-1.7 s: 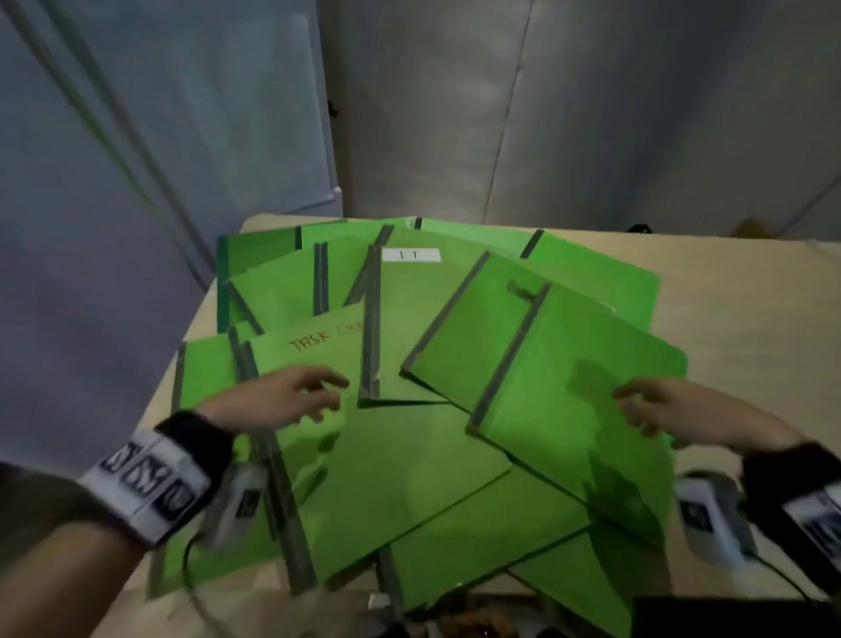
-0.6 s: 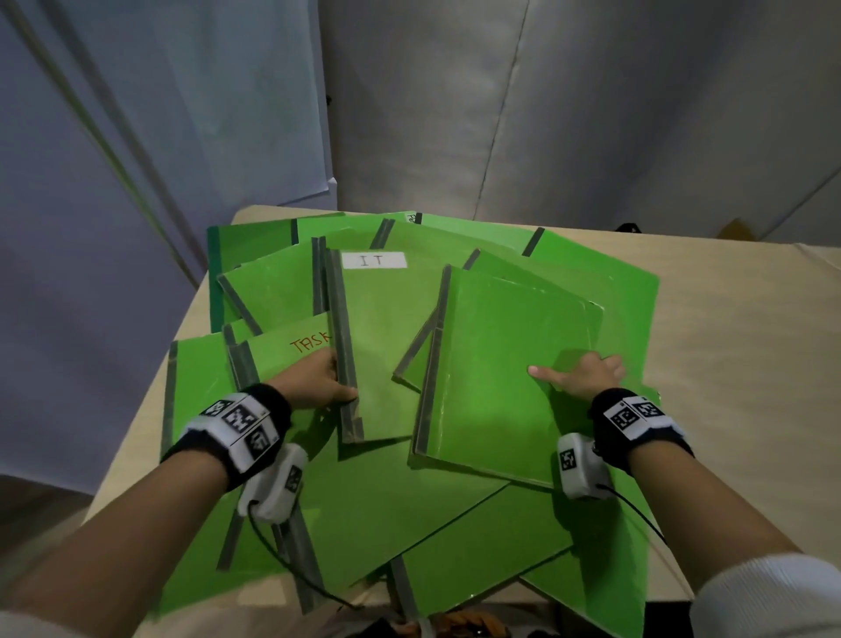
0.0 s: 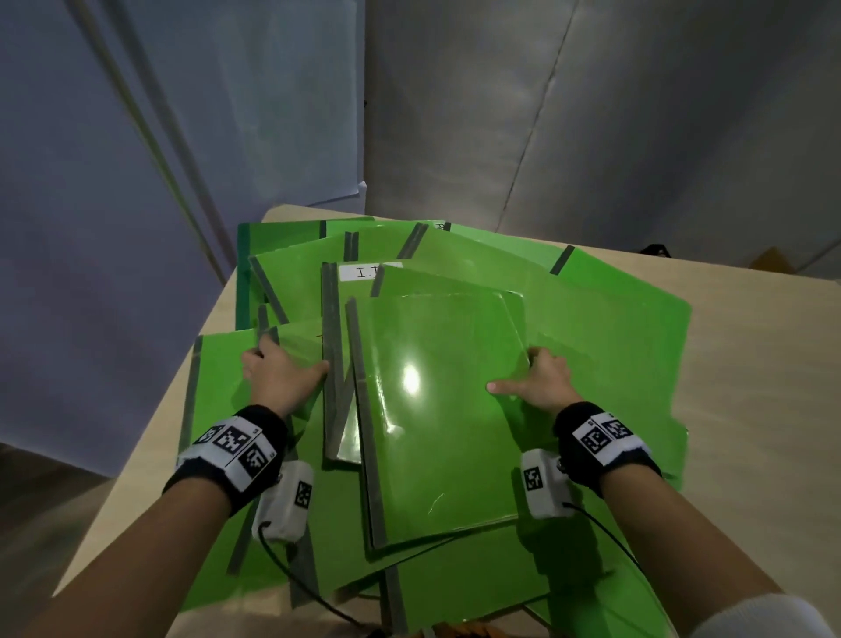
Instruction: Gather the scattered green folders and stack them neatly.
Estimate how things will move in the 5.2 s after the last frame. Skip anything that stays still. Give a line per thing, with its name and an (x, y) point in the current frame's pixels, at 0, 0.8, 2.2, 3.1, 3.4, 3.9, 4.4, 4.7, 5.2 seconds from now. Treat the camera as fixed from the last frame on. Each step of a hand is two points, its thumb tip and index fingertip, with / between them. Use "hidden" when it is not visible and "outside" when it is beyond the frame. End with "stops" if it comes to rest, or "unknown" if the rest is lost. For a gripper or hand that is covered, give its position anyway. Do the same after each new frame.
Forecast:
stack of green folders: (447, 414) (431, 423) (441, 441) (428, 447) (418, 446) (400, 440) (394, 443) (402, 429) (406, 439)
light green folder: (605, 362) (605, 362) (605, 362) (605, 362) (605, 362) (605, 362) (587, 369) (562, 357) hidden
left hand: (330, 366)/(274, 338) (321, 342)/(309, 356) (379, 333)/(328, 309) (354, 378)/(291, 352) (357, 382)/(299, 364) (330, 376)/(277, 342) (305, 380)/(282, 347) (321, 367)/(299, 330) (329, 367)/(294, 336)
right hand: (482, 390)/(531, 356) (475, 369)/(516, 349) (511, 301)/(521, 300) (525, 358)/(538, 336) (506, 350)/(525, 362) (456, 366)/(495, 355) (571, 373)/(603, 368) (543, 376)/(598, 358) (493, 374)/(511, 342)

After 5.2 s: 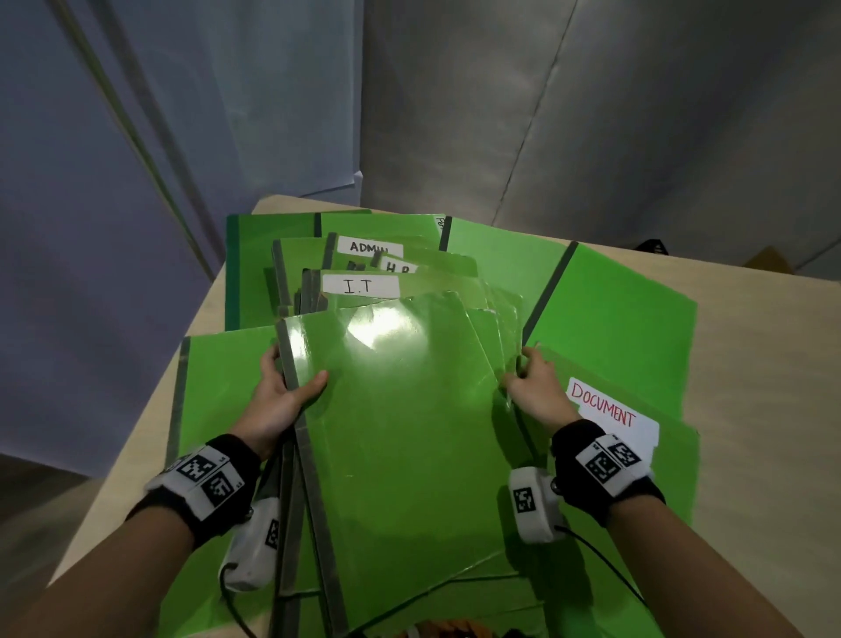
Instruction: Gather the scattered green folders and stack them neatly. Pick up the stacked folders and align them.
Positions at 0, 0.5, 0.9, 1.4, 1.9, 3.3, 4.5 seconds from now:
stack of green folders: (407, 447) (400, 447) (405, 437) (400, 447) (396, 464) (418, 418) (553, 328)
green folder labeled DOCUMENT: (631, 480) (631, 480) (614, 494) (543, 443) (550, 452) hidden hidden
green folder with gray spine: (217, 421) (217, 421) (217, 421) (217, 421) (183, 515) hidden hidden
left hand: (327, 373)/(288, 338) (342, 392)/(317, 360) (326, 397)/(318, 384) (331, 389)/(310, 371) (303, 393)/(243, 373) (352, 370)/(314, 306) (503, 246)/(411, 128)
right hand: (498, 378)/(516, 345) (507, 369)/(514, 368) (543, 434)/(569, 375) (564, 368)/(572, 395) (533, 395)/(564, 410) (499, 369)/(566, 334) (732, 245)/(738, 186)

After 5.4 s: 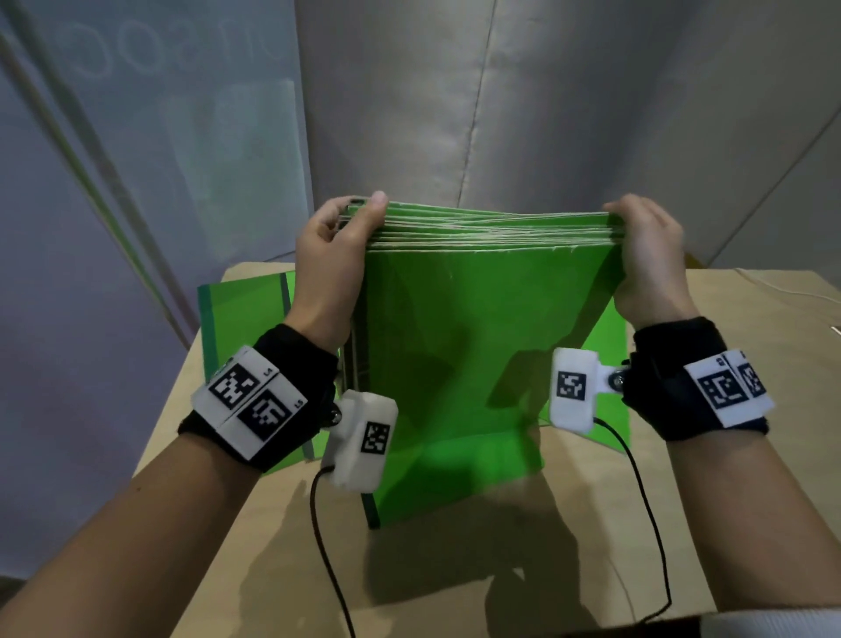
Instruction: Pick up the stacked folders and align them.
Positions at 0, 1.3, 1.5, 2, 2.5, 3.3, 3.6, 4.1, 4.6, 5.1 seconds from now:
stack of green folders: (480, 335) (457, 326) (458, 325) (510, 363) (499, 372) (458, 371) (469, 350) (457, 366) (436, 401) (427, 432)
green folder with teal spine: (243, 322) (243, 322) (243, 322) (254, 345) (273, 339) (303, 358) (302, 353) (305, 337) (303, 301) (299, 311)
bright green folder with black spine: (607, 349) (607, 349) (607, 349) (607, 349) (607, 349) (456, 354) (466, 329) (449, 263) (426, 270) (416, 280)
left hand: (383, 203)/(389, 208) (404, 354)/(374, 342) (397, 319)/(375, 324) (314, 376)/(253, 357) (318, 384)/(282, 347) (326, 385)/(279, 370) (332, 387)/(285, 372) (346, 330)/(301, 370) (371, 364)/(333, 388) (374, 397)/(319, 403)
right hand: (603, 201)/(604, 207) (500, 371)/(511, 343) (502, 350)/(516, 333) (552, 342)/(575, 356) (538, 357)/(575, 345) (503, 344)/(503, 344) (501, 325)/(514, 329) (491, 354)/(514, 337) (463, 345)/(499, 348) (456, 371)/(488, 376)

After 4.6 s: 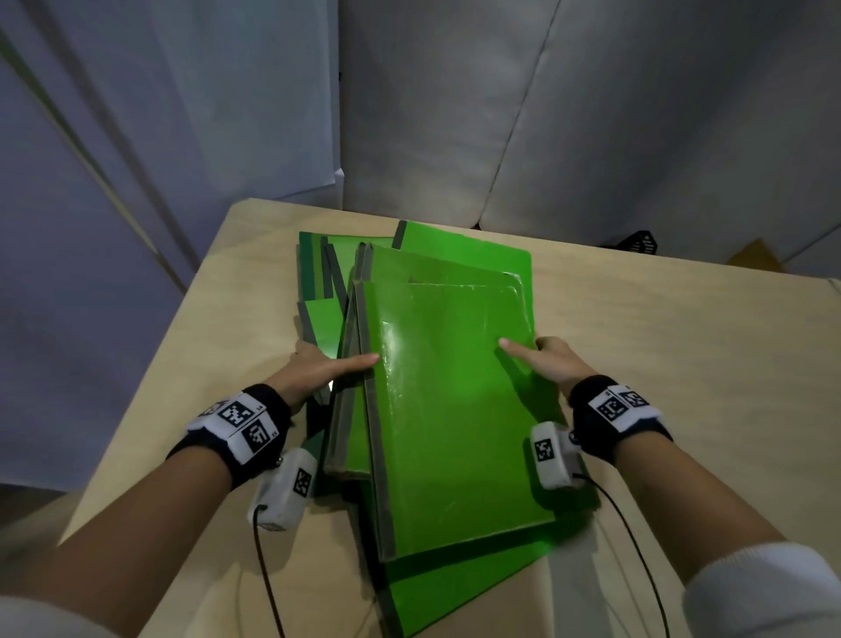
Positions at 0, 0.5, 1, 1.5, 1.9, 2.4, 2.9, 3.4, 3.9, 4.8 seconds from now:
stack of green folders: (453, 401) (437, 437) (450, 411) (481, 278) (491, 303) (507, 354) (514, 369) (529, 294) (533, 314) (513, 304)
green folder with teal spine: (310, 276) (305, 288) (305, 213) (305, 63) outside outside outside hidden hidden hidden
bright green folder with black spine: (467, 253) (453, 270) (508, 224) outside (752, 56) (829, 146) (817, 228) (819, 134) (813, 177) (739, 136)
left hand: (384, 355)/(339, 365) (383, 395)/(322, 384) (409, 402)/(330, 312) (384, 286)/(310, 168) (392, 336)/(325, 215) (450, 364)/(354, 209) (465, 425)/(358, 262) (447, 333)/(388, 232) (472, 147)/outside (399, 208)/(364, 184)
right hand: (495, 342)/(533, 346) (481, 373)/(515, 376) (507, 371)/(516, 368) (579, 307)/(580, 248) (577, 386)/(577, 310) (650, 360)/(657, 244) (600, 398)/(634, 298) (588, 347)/(632, 281) (677, 227)/outside (707, 294)/(648, 233)

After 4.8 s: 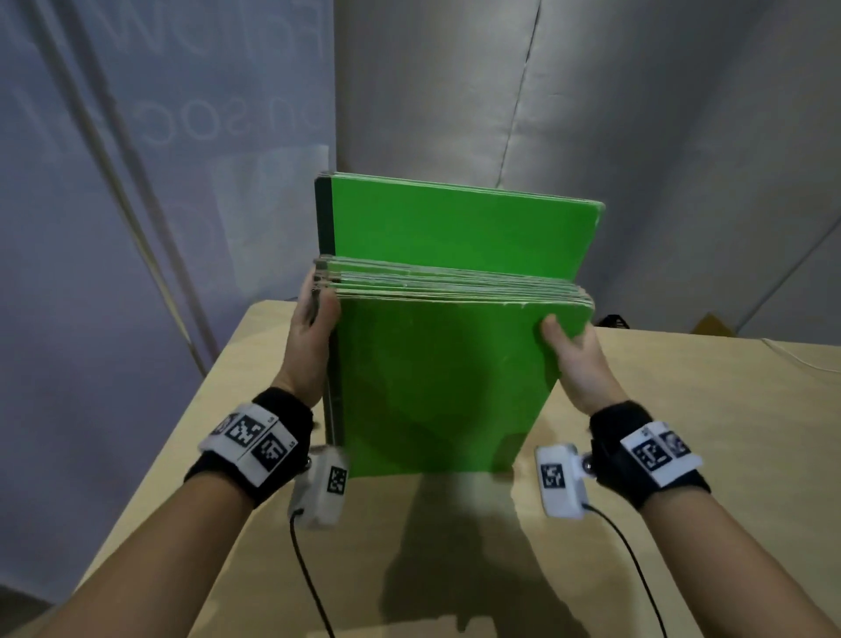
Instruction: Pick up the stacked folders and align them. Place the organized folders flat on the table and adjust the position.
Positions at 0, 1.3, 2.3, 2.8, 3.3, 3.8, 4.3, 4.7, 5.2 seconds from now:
stack of green folders: (444, 342) (442, 335) (437, 334) (461, 347) (604, 435) (737, 450) (725, 417) (710, 414) (706, 418)
bright green folder with black spine: (457, 230) (457, 225) (455, 209) (462, 197) (597, 309) (712, 348) (705, 336) (691, 334) (691, 337)
left hand: (356, 277)/(345, 274) (380, 379)/(360, 336) (373, 381)/(356, 358) (404, 348)/(373, 375) (559, 433)/(529, 449) (694, 443)/(674, 456) (690, 410)/(677, 425) (676, 406)/(659, 423) (671, 410)/(654, 431)
right hand: (545, 318)/(547, 297) (475, 409)/(493, 379) (466, 408)/(488, 391) (509, 381)/(539, 394) (665, 452)/(664, 450) (784, 453)/(777, 470) (767, 423)/(782, 428) (747, 417)/(768, 427) (745, 424)/(766, 440)

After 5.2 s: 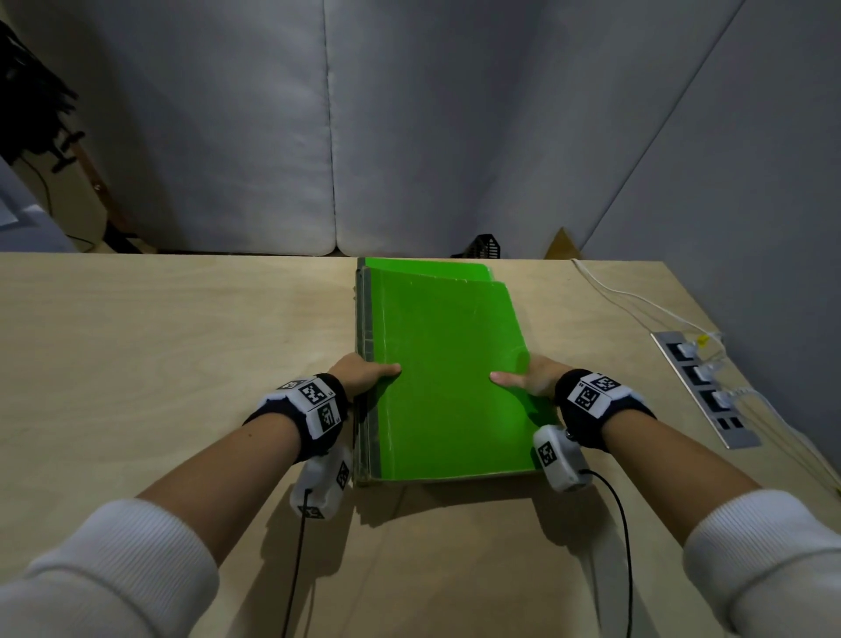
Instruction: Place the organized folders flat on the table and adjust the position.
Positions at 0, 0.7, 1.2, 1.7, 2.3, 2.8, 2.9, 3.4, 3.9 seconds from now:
left hand: (401, 365)/(376, 394) (411, 397)/(372, 409) (408, 487)/(357, 422) (384, 479)/(345, 412) (383, 498)/(360, 458) (374, 479)/(368, 473) (380, 479)/(370, 464) (364, 488)/(361, 455) (380, 487)/(358, 443)
right hand: (488, 372)/(523, 383) (490, 405)/(524, 412) (540, 494)/(530, 434) (533, 486)/(529, 422) (543, 488)/(539, 435) (544, 484)/(543, 440) (545, 485)/(544, 442) (561, 467)/(542, 435) (542, 451)/(535, 444)

